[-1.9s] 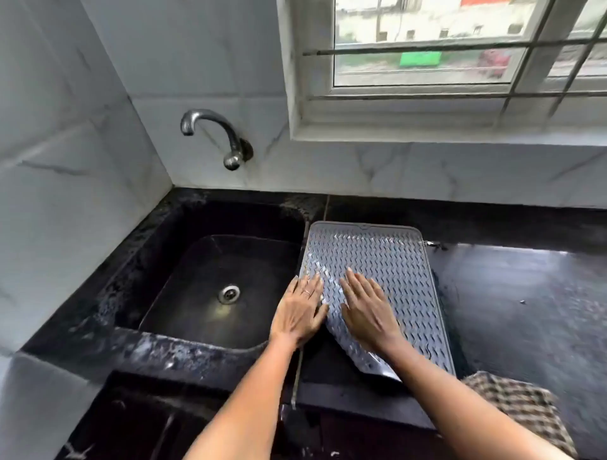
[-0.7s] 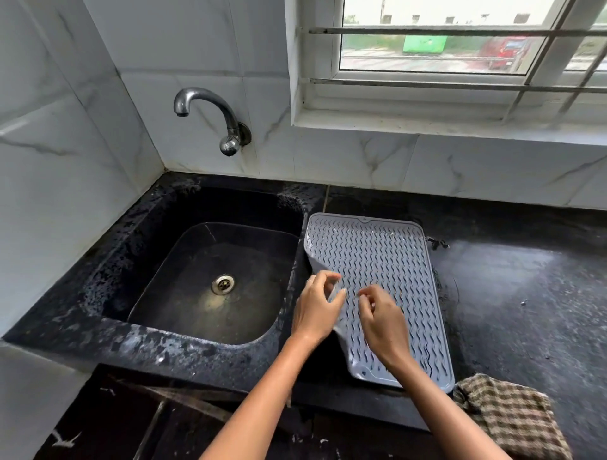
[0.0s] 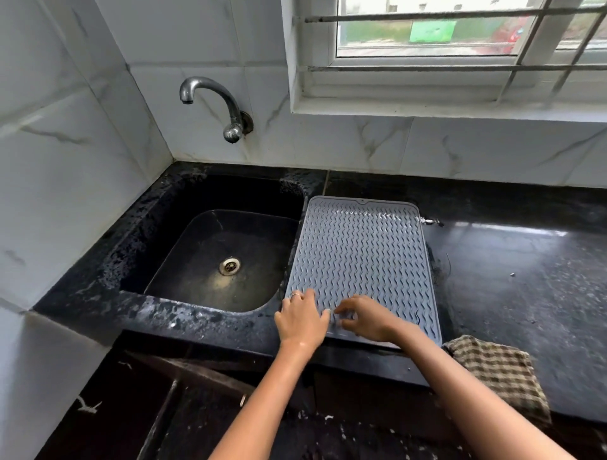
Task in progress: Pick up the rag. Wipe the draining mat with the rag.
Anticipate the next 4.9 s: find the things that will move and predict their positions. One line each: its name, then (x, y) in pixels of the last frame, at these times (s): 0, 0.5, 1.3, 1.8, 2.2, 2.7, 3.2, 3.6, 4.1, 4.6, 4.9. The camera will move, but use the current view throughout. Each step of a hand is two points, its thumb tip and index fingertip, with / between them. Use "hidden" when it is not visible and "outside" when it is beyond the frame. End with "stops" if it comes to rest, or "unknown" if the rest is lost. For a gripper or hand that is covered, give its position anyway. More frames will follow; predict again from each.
brown checkered rag: (500, 376) (500, 376) (490, 374) (483, 308) (486, 344) (424, 309) (403, 183) (390, 204) (434, 191) (372, 198) (431, 206)
left hand: (326, 307)/(313, 295) (412, 333)/(391, 322) (454, 321)/(455, 334) (483, 302)/(459, 293) (465, 302)/(464, 310) (394, 247)/(379, 273) (363, 216)/(366, 202) (363, 217)/(357, 207) (360, 210)/(355, 198) (327, 213)/(318, 198) (329, 212)/(320, 198)
right hand: (339, 320)/(334, 310) (418, 329)/(409, 324) (509, 360)/(488, 348) (472, 265)/(450, 263) (476, 332)/(431, 313) (424, 313)/(417, 299) (412, 198)/(406, 168) (376, 207)/(365, 198) (409, 191)/(407, 196) (362, 199)/(353, 201) (423, 210)/(417, 211)

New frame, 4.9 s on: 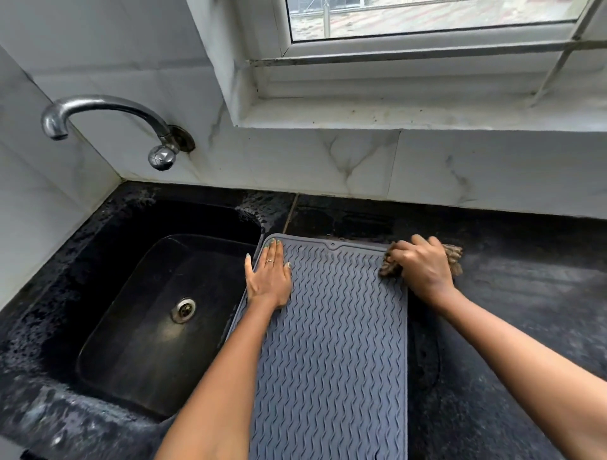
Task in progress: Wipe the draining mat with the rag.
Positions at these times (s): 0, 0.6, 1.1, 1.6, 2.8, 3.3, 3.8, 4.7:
brown checkered rag: (422, 260) (391, 307) (385, 264) (399, 306) (397, 376) (407, 296) (406, 420) (393, 430)
left hand: (285, 261)/(276, 240) (345, 272)/(344, 247) (346, 286)/(345, 259) (345, 295)/(349, 272) (340, 346)/(340, 312) (339, 368)/(334, 329) (338, 374)/(331, 338) (325, 426)/(318, 382)
right hand: (410, 264)/(402, 266) (374, 320)/(361, 304) (372, 271)/(366, 249) (394, 304)/(376, 291) (385, 393)/(365, 373) (395, 304)/(383, 279) (396, 407)/(377, 402) (379, 434)/(358, 398)

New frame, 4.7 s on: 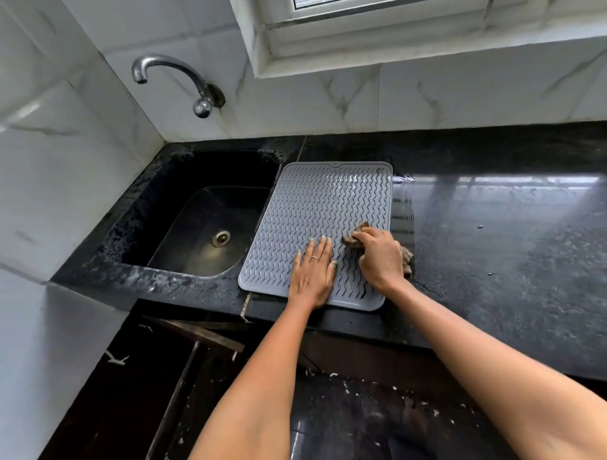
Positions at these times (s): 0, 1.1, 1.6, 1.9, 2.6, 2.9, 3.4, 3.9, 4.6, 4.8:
brown checkered rag: (377, 248) (344, 272) (359, 176) (359, 154) (380, 143) (356, 181) (363, 164) (330, 223) (354, 189) (359, 164)
left hand: (333, 260)/(327, 237) (320, 254)/(314, 237) (327, 196)/(324, 183) (328, 179)/(328, 165) stops
right hand: (368, 250)/(354, 234) (357, 274)/(341, 270) (352, 169)/(357, 161) (352, 155)/(342, 144) (369, 146)/(362, 135) (343, 180)/(340, 178) (353, 164)/(350, 158) (341, 216)/(335, 222) (348, 191)/(340, 172) (363, 165)/(355, 151)

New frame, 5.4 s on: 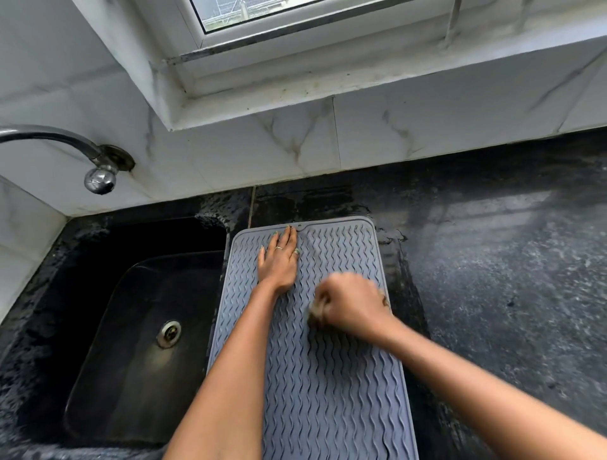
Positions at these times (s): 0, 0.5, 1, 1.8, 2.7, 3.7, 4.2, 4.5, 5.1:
brown checkered rag: (337, 308) (350, 318) (344, 274) (343, 363) (333, 397) outside (364, 337) (297, 218) (296, 217)
left hand: (295, 249)/(292, 226) (298, 246)/(292, 226) (291, 286)/(291, 261) (287, 313)/(280, 283) (291, 348)/(279, 314) (276, 385)/(265, 351) (268, 314)/(269, 298) (267, 251)/(258, 232) (255, 253)/(238, 234)
right hand: (316, 300)/(315, 303) (325, 314)/(319, 311) (324, 277)/(319, 273) (321, 370)/(317, 370) (318, 388)/(314, 389) outside (370, 329)/(332, 309) (313, 230)/(295, 209) (275, 224)/(273, 226)

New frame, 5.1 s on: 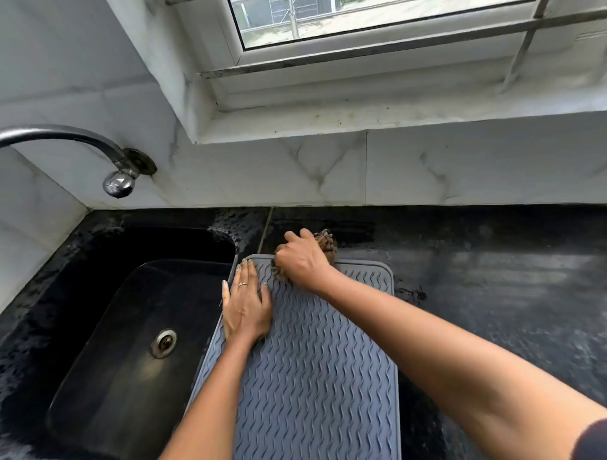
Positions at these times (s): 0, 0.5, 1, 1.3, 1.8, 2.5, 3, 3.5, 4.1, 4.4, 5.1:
brown checkered rag: (308, 252) (368, 246) (315, 352) (324, 280) (311, 346) (304, 359) (311, 364) (324, 321) (323, 343) (312, 419) (301, 428)
left hand: (261, 282)/(246, 259) (265, 281)/(253, 256) (278, 279)/(280, 251) (286, 280)/(291, 255) (288, 279)/(288, 252) (287, 298)/(284, 270) (272, 322)/(273, 291) (268, 341)/(272, 308) (269, 350)/(271, 316) stops
right hand: (285, 257)/(283, 258) (337, 247)/(334, 241) (289, 365)/(283, 362) (309, 269)/(301, 251) (288, 343)/(280, 350) (295, 346)/(279, 353) (281, 389)/(268, 376) (302, 329)/(293, 311) (309, 339)/(297, 316) (291, 419)/(283, 422) (276, 415)/(277, 427)

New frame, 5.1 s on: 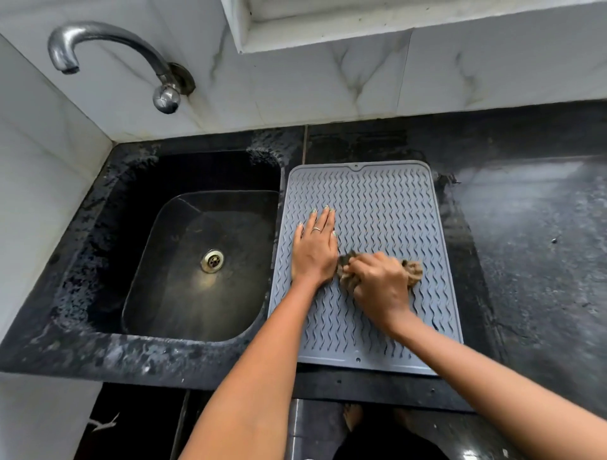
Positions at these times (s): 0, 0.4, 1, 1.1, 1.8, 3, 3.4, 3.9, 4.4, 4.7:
brown checkered rag: (377, 272) (374, 218) (384, 242) (382, 251) (393, 306) (376, 247) (335, 164) (395, 145) (337, 193) (331, 191)
left hand: (333, 231)/(330, 208) (332, 238)/(329, 213) (326, 255)/(327, 229) (325, 258)/(326, 233) (327, 258)/(327, 233) (309, 203)/(307, 179) (311, 185)/(307, 163) (310, 182)/(303, 163) (301, 165)/(305, 163) (300, 164)/(306, 163)
right hand: (356, 266)/(356, 276) (360, 218)/(348, 202) (367, 236)/(356, 224) (362, 244)/(353, 238) (368, 306)/(366, 309) (366, 239)/(364, 229) (329, 170)/(312, 151) (361, 158)/(357, 160) (328, 194)/(314, 187) (332, 188)/(313, 186)

